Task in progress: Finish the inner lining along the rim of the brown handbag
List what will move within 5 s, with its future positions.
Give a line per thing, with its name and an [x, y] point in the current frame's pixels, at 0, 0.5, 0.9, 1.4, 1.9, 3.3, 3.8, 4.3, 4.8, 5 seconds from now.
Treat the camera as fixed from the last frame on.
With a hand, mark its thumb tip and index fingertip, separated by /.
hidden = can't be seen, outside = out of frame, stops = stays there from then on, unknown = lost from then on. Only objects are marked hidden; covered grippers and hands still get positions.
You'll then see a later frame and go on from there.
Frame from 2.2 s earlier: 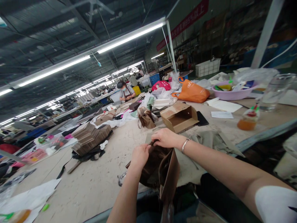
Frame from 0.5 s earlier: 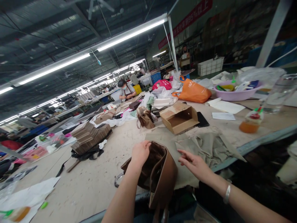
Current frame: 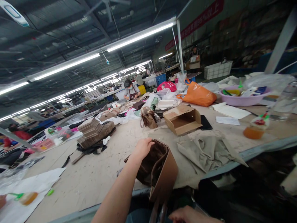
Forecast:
brown handbag: [158, 170] [154, 164] [152, 173] [153, 166] [151, 172] [151, 170] [152, 172] [151, 171] stops
left hand: [153, 142]/[154, 143] [145, 141]/[144, 143] [129, 164]/[128, 169] [133, 159]/[134, 165] [129, 171]/[135, 152] [145, 147]/[144, 149] [144, 146]/[145, 148] [145, 146]/[145, 147] [144, 151]/[142, 151] [140, 148]/[140, 150]
right hand: outside [173, 213]/[158, 201] [193, 154]/[186, 154] [169, 163]/[167, 150] [167, 152]/[165, 152] [158, 146]/[162, 150] [159, 146]/[162, 151] [153, 146]/[159, 150] [150, 145]/[153, 147] [151, 146]/[154, 148]

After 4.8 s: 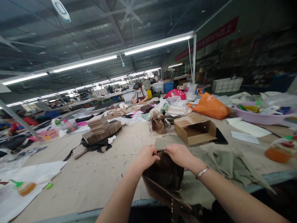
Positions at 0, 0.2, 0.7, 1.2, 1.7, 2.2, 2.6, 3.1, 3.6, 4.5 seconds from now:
brown handbag: [164, 178] [165, 178] [164, 178] [165, 178] [164, 180] [166, 186] [166, 183] [166, 182] [164, 183] [165, 184]
left hand: [159, 156]/[156, 156] [155, 153]/[154, 155] [154, 150]/[153, 153] [153, 149]/[152, 151] [140, 166]/[144, 145] [151, 155]/[152, 152] [150, 156]/[153, 157] [153, 154]/[155, 156] [150, 155]/[151, 150] [148, 156]/[148, 157]
right hand: [166, 151]/[168, 154] [167, 153]/[169, 155] [166, 153]/[169, 156] [160, 152]/[165, 152] [164, 157]/[168, 158] [165, 159]/[171, 162] [167, 154]/[172, 157] [166, 154]/[164, 152] [159, 153]/[161, 155] [158, 154]/[161, 156]

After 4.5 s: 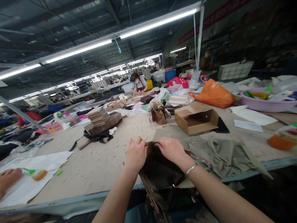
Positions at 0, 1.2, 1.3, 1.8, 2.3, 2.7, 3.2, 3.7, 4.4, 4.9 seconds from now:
left hand: [146, 147]/[146, 147] [144, 149]/[144, 151] [144, 149]/[144, 152] [150, 148]/[153, 145] [152, 148]/[152, 151] [150, 146]/[149, 148] [150, 144]/[149, 146] [143, 141]/[144, 139] [146, 147]/[148, 145] [147, 148]/[147, 150]
right hand: [157, 144]/[160, 146] [157, 145]/[160, 147] [157, 145]/[160, 147] [157, 146]/[160, 148] [157, 147]/[160, 149] [156, 146]/[160, 148] [156, 146]/[159, 147] [154, 143]/[154, 146] stops

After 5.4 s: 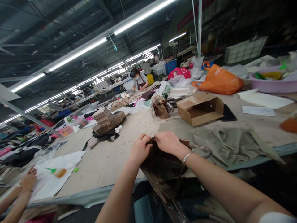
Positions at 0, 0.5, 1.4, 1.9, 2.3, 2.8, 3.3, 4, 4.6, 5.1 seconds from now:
brown handbag: [164, 167] [164, 167] [164, 165] [166, 161] [162, 166] [165, 165] [166, 165] [166, 163] [165, 164] [164, 166]
left hand: [151, 144]/[152, 140] [150, 143]/[151, 145] [146, 140]/[147, 142] [145, 148]/[141, 138] [139, 149]/[140, 144] [144, 147]/[144, 146] [146, 149]/[146, 145] [144, 143]/[144, 146] [143, 142]/[144, 146] [144, 146]/[143, 149]
right hand: [156, 139]/[157, 141] [157, 139]/[157, 141] [151, 137]/[154, 140] [155, 134]/[156, 137] [155, 139]/[156, 142] [154, 138]/[156, 141] [155, 137]/[157, 140] [155, 138]/[157, 140] [149, 141]/[150, 139] [148, 140]/[151, 140]

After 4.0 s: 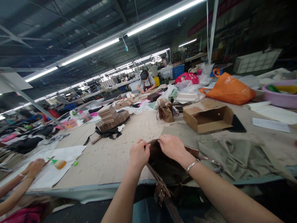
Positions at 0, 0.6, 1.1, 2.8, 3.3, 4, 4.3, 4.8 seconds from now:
brown handbag: [169, 168] [169, 169] [168, 171] hidden [170, 176] stops
right hand: [160, 140]/[162, 144] [154, 143]/[154, 142] [153, 142]/[155, 143] unknown

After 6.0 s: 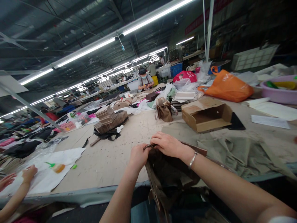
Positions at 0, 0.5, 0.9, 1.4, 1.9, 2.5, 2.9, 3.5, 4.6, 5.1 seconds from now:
left hand: [149, 147]/[151, 150] [149, 148]/[152, 149] [150, 147]/[151, 150] [151, 147]/[154, 144] [150, 145]/[151, 149] stops
right hand: [156, 146]/[152, 146] [157, 145]/[155, 147] [156, 143]/[156, 144] [156, 142]/[156, 143] [155, 142]/[156, 143] [155, 142]/[156, 143] [157, 142]/[155, 139] [157, 143]/[150, 133] [155, 142]/[150, 135] [156, 144]/[150, 138]

